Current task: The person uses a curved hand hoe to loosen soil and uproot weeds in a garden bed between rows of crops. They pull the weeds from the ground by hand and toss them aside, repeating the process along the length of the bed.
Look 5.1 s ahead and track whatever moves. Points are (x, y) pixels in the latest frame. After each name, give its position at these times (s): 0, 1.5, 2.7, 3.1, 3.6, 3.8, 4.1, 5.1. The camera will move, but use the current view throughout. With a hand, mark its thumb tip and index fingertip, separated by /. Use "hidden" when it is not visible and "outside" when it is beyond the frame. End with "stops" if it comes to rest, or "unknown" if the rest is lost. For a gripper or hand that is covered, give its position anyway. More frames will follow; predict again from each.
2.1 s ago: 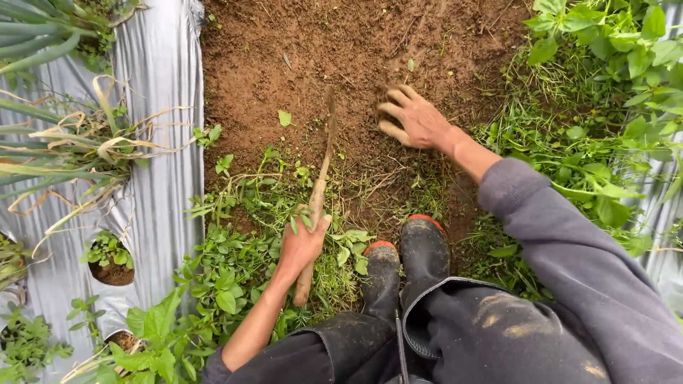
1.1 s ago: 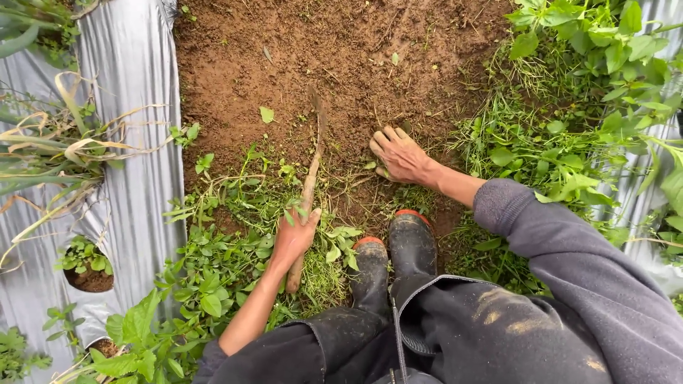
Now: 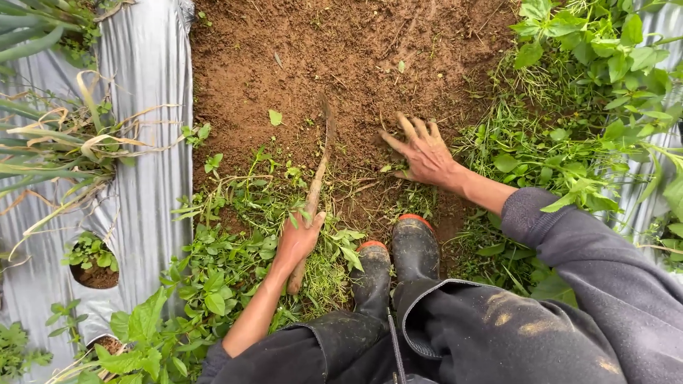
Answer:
curved hand hoe with wooden handle: (315, 190) (316, 188) (364, 236) (342, 227) (334, 197) (343, 152) (384, 170) (402, 183)
left hand: (326, 217)/(313, 217) (324, 219)/(309, 216) (327, 263)/(322, 266) (313, 266)/(311, 264) (317, 235)/(314, 234) (333, 175)/(334, 185) (366, 195)/(366, 202) (388, 221)/(382, 212)
right hand: (394, 173)/(379, 130) outside (386, 146)/(390, 145) (391, 170)/(391, 167) (407, 164)/(400, 145) (409, 194)/(406, 169) (432, 198)/(432, 189) (434, 209)/(442, 198)

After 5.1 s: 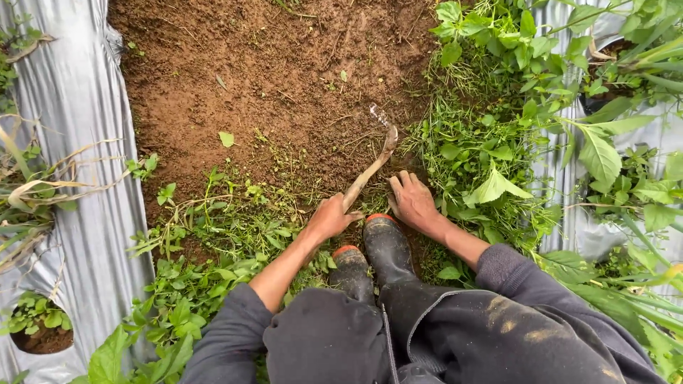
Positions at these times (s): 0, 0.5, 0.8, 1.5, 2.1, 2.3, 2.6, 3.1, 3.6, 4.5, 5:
curved hand hoe with wooden handle: (359, 183) (332, 210) (301, 157) (288, 215) (286, 249) (284, 258) (279, 267) (290, 194) (317, 121) (318, 111) (322, 111)
handful of leafy green weeds: hidden hidden hidden hidden hidden hidden hidden hidden outside (433, 50) hidden
left hand: (351, 222)/(345, 215) (321, 244)/(315, 239) (291, 198)/(287, 186) (297, 261)/(285, 250) (291, 292)/(282, 281) (290, 296)/(279, 281) (284, 310)/(274, 296) (294, 237)/(288, 239) (316, 152)/(303, 148) stops
right hand: (392, 204)/(398, 192) (398, 162)/(399, 154) (390, 110)/(389, 90) (367, 202)/(357, 166) (348, 165)/(350, 154) (340, 177)/(341, 164) (353, 202)/(354, 188) (387, 97)/(395, 89) outside (407, 79)/(416, 89) outside

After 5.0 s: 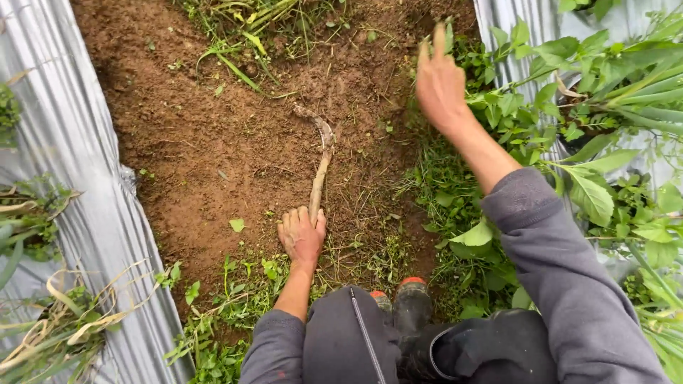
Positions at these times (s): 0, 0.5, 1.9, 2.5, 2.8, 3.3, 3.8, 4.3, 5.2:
curved hand hoe with wooden handle: (319, 181) (317, 184) (318, 181) (360, 173) (450, 151) (436, 183) (445, 134) (435, 178) (407, 170)
left hand: (321, 215)/(309, 218) (319, 215)/(308, 218) (322, 215)/(308, 220) (367, 196)/(365, 198) (441, 172)/(439, 181) (433, 194)/(431, 209) (438, 157)/(438, 171) (430, 196)/(427, 212) (407, 188)/(396, 202)
right hand: (437, 66)/(427, 40) (446, 108)/(435, 117) (474, 89)/(468, 72) (509, 134)/(492, 115) (498, 133)/(496, 118) stops

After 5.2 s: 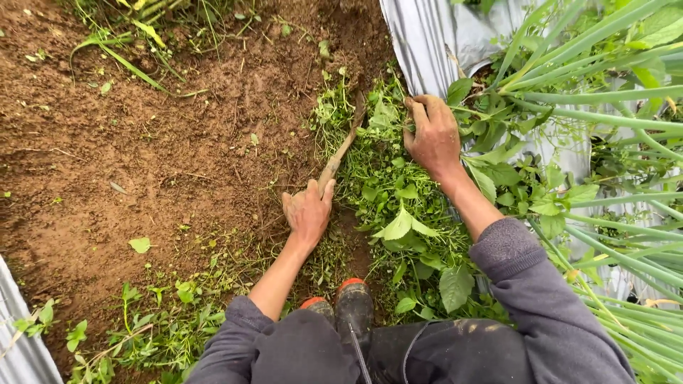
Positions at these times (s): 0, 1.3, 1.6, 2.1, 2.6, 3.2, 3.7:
curved hand hoe with wooden handle: (333, 164) (238, 194) stops
left hand: (334, 183)/(325, 198) (250, 207)/(237, 229) (251, 221)/(234, 229) (262, 220)/(239, 221) (263, 215)/(239, 217) (260, 217)/(243, 224) (258, 215)/(245, 226)
right hand: (410, 119)/(407, 107) (392, 87)/(386, 98) (369, 86)/(372, 95) (352, 138)/(360, 148) (351, 126)/(349, 117) (375, 115)/(385, 107) (360, 123)/(377, 132)

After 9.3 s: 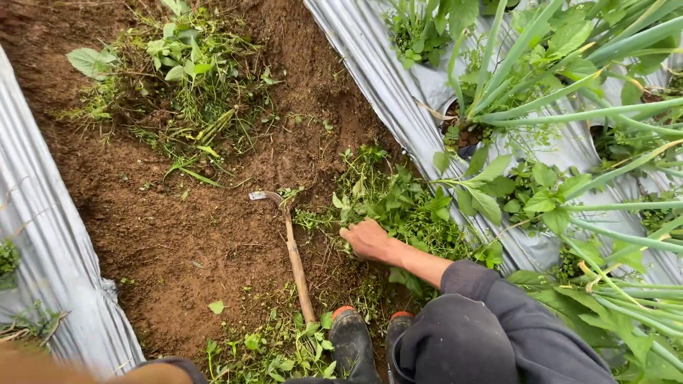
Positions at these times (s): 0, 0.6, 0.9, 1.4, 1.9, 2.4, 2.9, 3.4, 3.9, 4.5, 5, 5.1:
curved hand hoe with wooden handle: (292, 247) (291, 247) (291, 247) (293, 249) (294, 247) (294, 239) (371, 209) (347, 247) (326, 254) (347, 251) (338, 254) (342, 253)
left hand: (3, 307)/(65, 233) (304, 263)/(293, 269) (303, 261)/(296, 270) (304, 261)/(296, 271) (309, 265)/(298, 271) (308, 253)/(301, 253) (370, 216)/(371, 230) (353, 248)/(347, 267) (327, 261)/(325, 279) (346, 260)/(345, 277) (341, 259)/(340, 275) (343, 264)/(342, 280)
right hand: (347, 227)/(353, 239) (375, 155)/(370, 160) (365, 153)/(369, 162) (370, 216)/(367, 213) (374, 200)/(371, 205) (368, 233)/(365, 239) (367, 296)/(367, 288) (377, 277)/(376, 272) (382, 258)/(380, 251) (395, 247)/(400, 237) stops

